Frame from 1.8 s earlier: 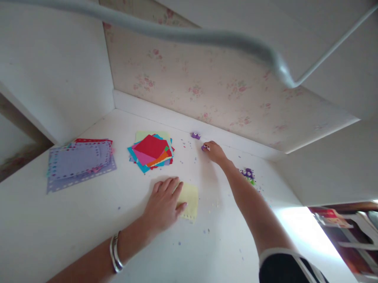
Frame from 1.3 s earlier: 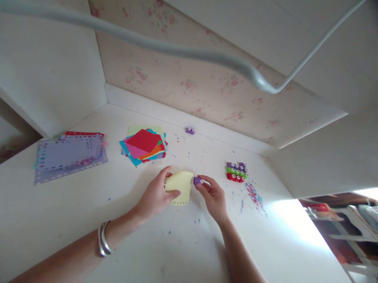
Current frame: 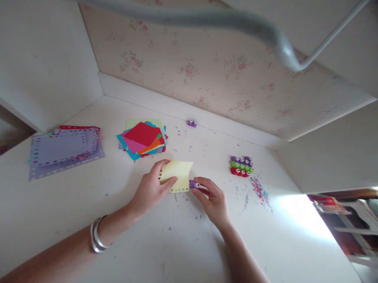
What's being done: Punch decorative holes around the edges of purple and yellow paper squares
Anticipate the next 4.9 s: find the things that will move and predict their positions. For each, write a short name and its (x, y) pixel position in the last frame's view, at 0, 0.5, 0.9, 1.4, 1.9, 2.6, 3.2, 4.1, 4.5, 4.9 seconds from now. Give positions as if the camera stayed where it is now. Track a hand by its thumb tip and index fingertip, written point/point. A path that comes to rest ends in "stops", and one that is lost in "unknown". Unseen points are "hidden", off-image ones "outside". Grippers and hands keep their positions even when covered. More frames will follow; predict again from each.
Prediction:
small purple craft punch: (194, 185) (193, 186) (189, 189) (185, 192) (184, 192) (184, 192) (200, 196) (248, 155) (243, 157) (243, 157)
left hand: (175, 176)/(169, 163) (174, 176)/(168, 162) (177, 180)/(172, 163) (176, 189)/(180, 172) (175, 191)/(181, 182) (175, 191)/(180, 182) (175, 191)/(180, 182) (176, 190)/(181, 181) (176, 189)/(181, 181) (172, 182)/(174, 169)
right hand: (195, 190)/(194, 182) (193, 192)/(191, 184) (189, 194)/(187, 185) (189, 188)/(184, 187) (187, 189)/(184, 188) (184, 190)/(181, 190) (204, 192)/(199, 189) (251, 154)/(244, 154) (251, 155)/(241, 154) (211, 134)/(207, 128)

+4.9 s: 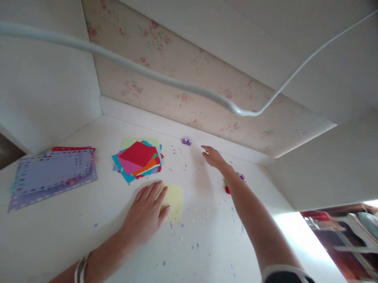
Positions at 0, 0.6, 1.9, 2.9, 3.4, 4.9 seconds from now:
small purple craft punch: (189, 142) (192, 154) (189, 203) (187, 207) (181, 213) (180, 214)
left hand: (168, 206)/(169, 191) (161, 202)/(166, 184) (170, 199)/(169, 191) (171, 200)/(170, 194) (170, 202)/(169, 193) (169, 213)/(174, 206)
right hand: (205, 153)/(201, 147) (192, 154)/(190, 152) (190, 209)/(191, 202) (187, 212)/(186, 204) (183, 217)/(180, 209) (178, 210)/(173, 210)

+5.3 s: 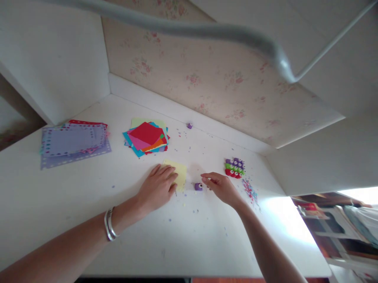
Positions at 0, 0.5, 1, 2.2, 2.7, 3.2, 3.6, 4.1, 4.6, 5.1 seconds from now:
small purple craft punch: (198, 186) (210, 178) (236, 158) (233, 158) stops
small purple craft punch: (190, 126) (190, 126) (190, 126) (191, 140) (195, 172) (193, 173) (192, 174) (190, 176) (190, 176) (188, 180)
left hand: (175, 184)/(179, 178) (176, 183)/(180, 177) (176, 183)/(180, 177) (171, 178)/(175, 162) (176, 171)/(172, 155) stops
right hand: (202, 181)/(199, 178) (216, 176)/(212, 178) (239, 156)/(235, 157) (193, 140)/(190, 140) (200, 175)/(197, 171) (197, 177)/(195, 173) (195, 178)/(193, 173) (193, 180)/(190, 176) (194, 179)/(191, 176) (192, 182)/(188, 179)

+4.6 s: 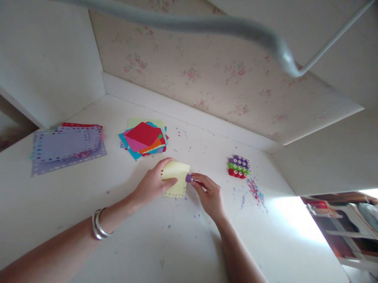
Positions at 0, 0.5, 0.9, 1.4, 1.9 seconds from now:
small purple craft punch: (190, 178) (186, 183) (185, 182) (184, 185) (182, 189)
left hand: (176, 177)/(172, 159) (174, 176)/(170, 158) (176, 177)/(172, 160) (175, 178)/(171, 159) (175, 186)/(178, 176)
right hand: (193, 182)/(191, 178) (191, 185)/(187, 182) (191, 184)/(188, 181) (190, 187)/(187, 183) (189, 184)/(184, 183)

